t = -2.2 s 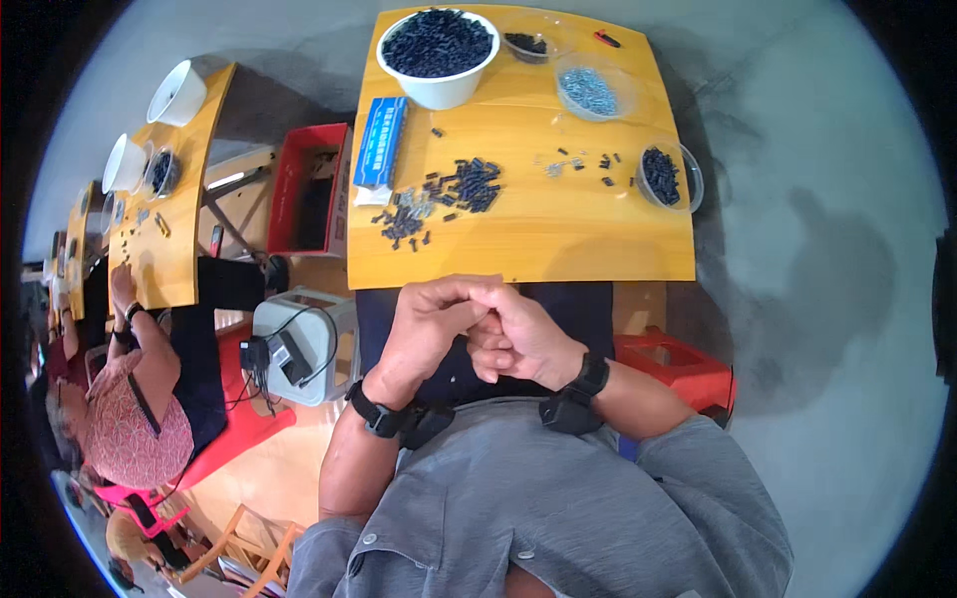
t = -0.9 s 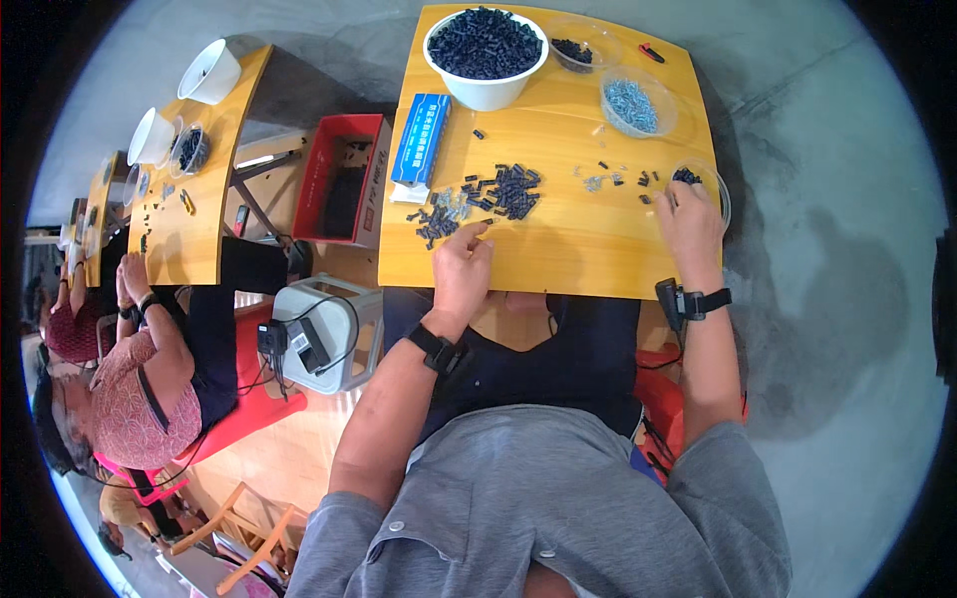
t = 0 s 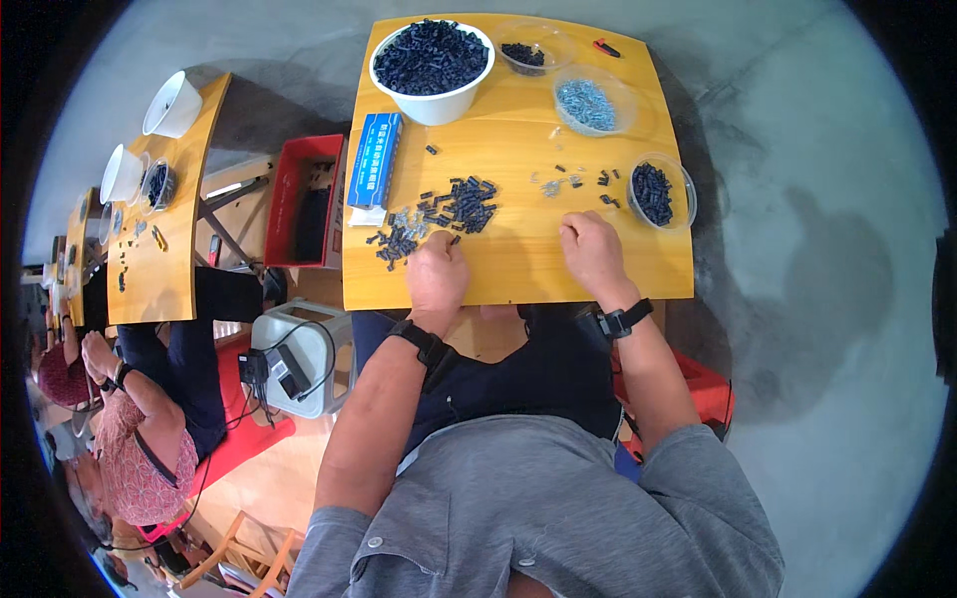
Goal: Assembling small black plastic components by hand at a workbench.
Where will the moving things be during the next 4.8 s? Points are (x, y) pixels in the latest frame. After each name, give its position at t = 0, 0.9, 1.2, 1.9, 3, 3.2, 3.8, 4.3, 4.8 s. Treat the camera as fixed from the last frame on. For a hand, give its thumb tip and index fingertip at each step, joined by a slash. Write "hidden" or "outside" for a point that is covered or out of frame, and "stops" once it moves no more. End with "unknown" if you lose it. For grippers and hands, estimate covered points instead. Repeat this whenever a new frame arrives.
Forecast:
small black plastic sleeve: (455, 239) (453, 245) (458, 255) (466, 264) (476, 282) (477, 281) (478, 294) stops
left hand: (452, 245)/(452, 240) (450, 251)/(453, 250) (454, 261)/(459, 259) (459, 269)/(467, 264) (474, 287)/(484, 283) (475, 285)/(483, 281) (482, 297)/(490, 291) (479, 297)/(487, 293) (480, 317)/(488, 318)
right hand: (565, 226)/(567, 227) (549, 201)/(547, 198) (542, 204)/(540, 199) (544, 213)/(543, 213) (492, 276)/(486, 275) (491, 273)/(485, 272) (497, 289)/(484, 284) (493, 290)/(489, 285) (491, 318)/(485, 312)

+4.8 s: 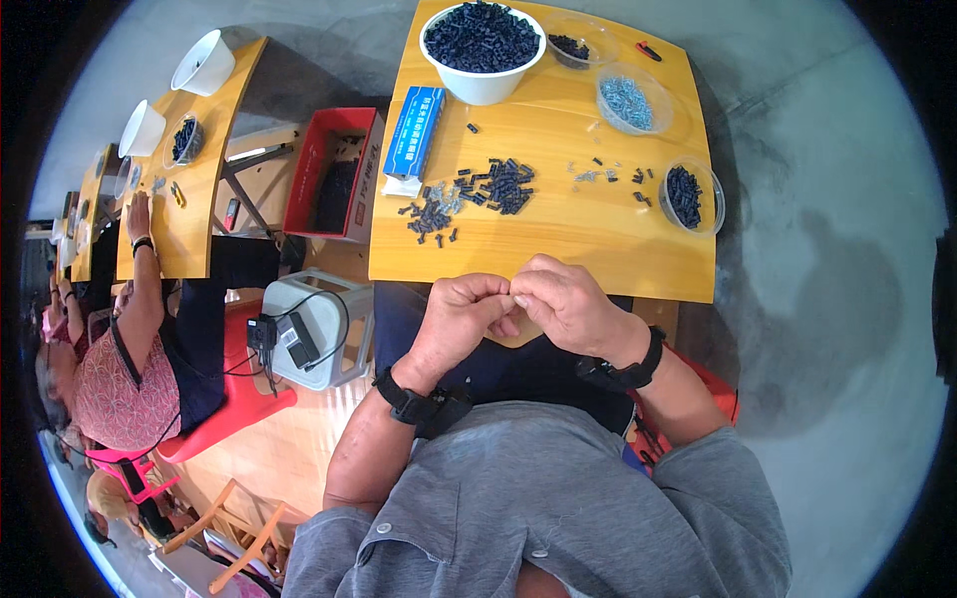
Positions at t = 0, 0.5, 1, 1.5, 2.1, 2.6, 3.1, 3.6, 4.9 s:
small black plastic sleeve: (509, 276) (505, 282) (496, 267) (502, 258) (513, 268) (512, 266) (516, 277) (528, 271) hidden
small black plastic piece: hidden (492, 207) (496, 199) (526, 214) (523, 259) (518, 259) (521, 274) hidden hidden
left hand: (510, 297)/(518, 299) (502, 287)/(510, 289) (496, 276)/(503, 270) (499, 270)/(505, 258) (510, 278)/(517, 268) (511, 277)/(518, 269) (511, 281)/(522, 282) (521, 279)/(531, 281) (520, 306)/(535, 297)
right hand: (524, 297)/(518, 291) (499, 211)/(501, 211) (505, 203)/(507, 206) (533, 216)/(527, 214) (533, 261)/(525, 255) (528, 261)/(522, 255) (531, 271)/(525, 263) (538, 273)/(533, 268) (518, 279)/(521, 316)

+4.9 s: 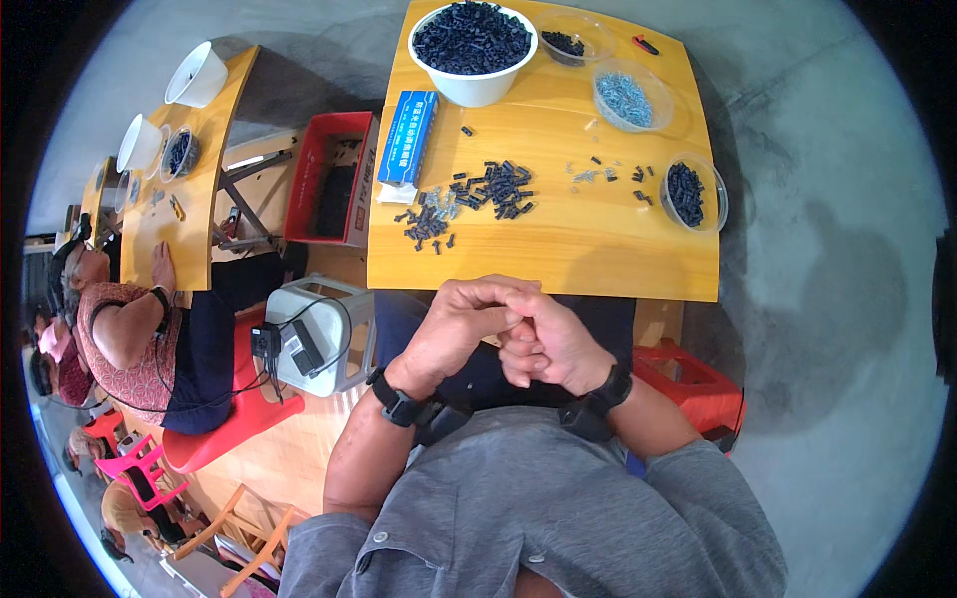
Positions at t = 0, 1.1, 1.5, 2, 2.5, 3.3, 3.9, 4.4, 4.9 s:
small black plastic sleeve: (525, 208) (525, 208) (529, 213) (517, 251) (512, 254) (514, 253) (509, 276) (504, 291) (500, 292)
tiny silver metal insert: hidden hidden hidden hidden hidden hidden (532, 245) (509, 277) (506, 285)
left hand: (517, 314)/(532, 304) (497, 263)/(501, 262) (495, 256)/(501, 255) (505, 247)/(512, 258) (507, 261)/(512, 258) (509, 261)/(515, 257) (503, 278)/(511, 271) (503, 290)/(509, 283) (499, 291)/(508, 288)
right hand: (513, 286)/(517, 324) (540, 211)/(532, 200) (538, 215)/(531, 209) (525, 253)/(517, 246) (584, 188)/(582, 188) (565, 205)/(563, 205) (547, 242)/(536, 246) (521, 274)/(512, 278) (516, 279)/(509, 278)

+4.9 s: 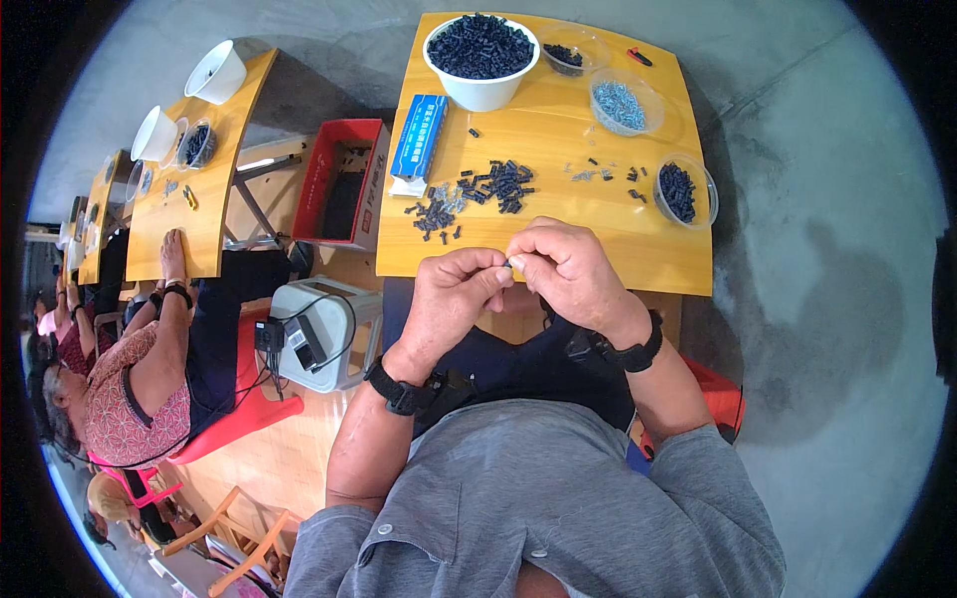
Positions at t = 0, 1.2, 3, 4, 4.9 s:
small black plastic sleeve: (507, 263) (505, 258) (487, 250) (507, 260) (505, 256)
left hand: (505, 270)/(513, 268) (501, 265)/(508, 261) (484, 258)/(490, 252) (503, 268)/(510, 261) (503, 264)/(511, 260)
right hand: (521, 256)/(515, 256) (516, 265)/(513, 261) (513, 201)/(505, 198) (527, 247)/(520, 246) (523, 247)/(518, 244)

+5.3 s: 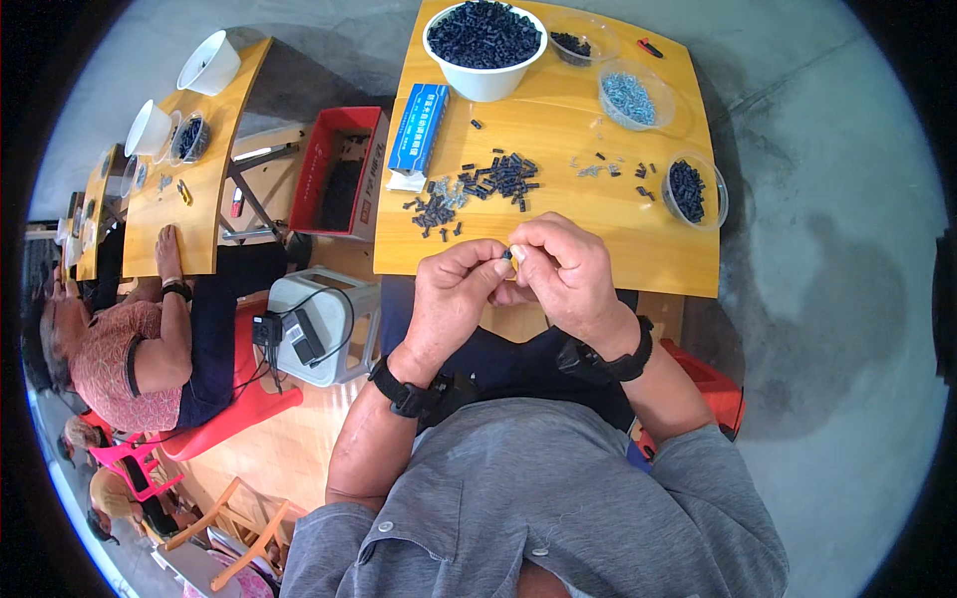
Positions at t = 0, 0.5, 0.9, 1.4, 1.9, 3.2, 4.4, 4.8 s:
small black plastic sleeve: (505, 254) (510, 254) (514, 254) (517, 259) (517, 270) hidden hidden hidden
small black plastic sleeve: hidden hidden hidden hidden hidden (522, 207) (513, 224) hidden
left hand: (506, 262)/(513, 257) (511, 259)/(517, 258) (513, 263)/(520, 259) (511, 270)/(519, 266) (512, 275)/(528, 257) (505, 252)/(507, 245) (503, 241)/(505, 229) (501, 249)/(505, 244)
right hand: (523, 252)/(520, 249) (523, 254)/(518, 251) (534, 233)/(527, 255) (531, 226)/(517, 285) (518, 241)/(537, 299) (673, 181)/(683, 194) (520, 227)/(518, 229) (515, 250)/(507, 249)

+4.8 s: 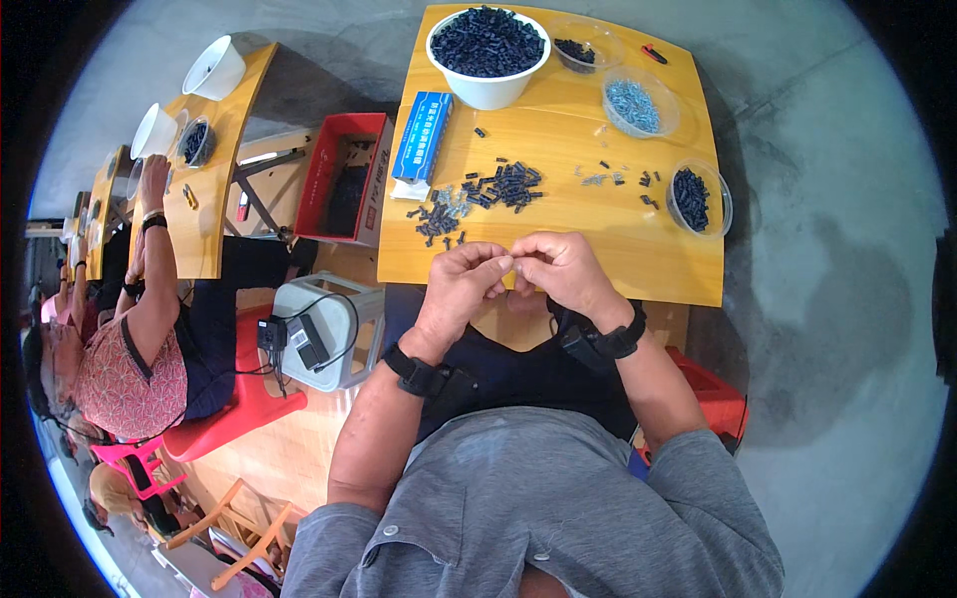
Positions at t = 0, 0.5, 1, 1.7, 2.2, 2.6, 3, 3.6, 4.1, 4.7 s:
small black plastic sleeve: hidden hidden hidden hidden (509, 267) (507, 286) (505, 292) hidden hidden hidden
tiny silver metal insert: hidden hidden hidden hidden hidden (548, 241) (523, 280) (512, 301) hidden hidden
left hand: (504, 259)/(508, 253) (490, 265)/(499, 269) (493, 272)/(503, 278) (493, 278)/(504, 284) (499, 268)/(511, 272) (496, 288)/(509, 284) (496, 293)/(512, 291) (514, 306)/(524, 306) stops
right hand: (519, 259)/(511, 258) (535, 216)/(532, 215) (595, 190)/(593, 188) (582, 178)/(584, 178) (567, 201)/(561, 200) (561, 239)/(551, 238) (534, 280)/(524, 284) (521, 299)/(518, 303) (521, 301)/(515, 301) (522, 299)/(523, 304)

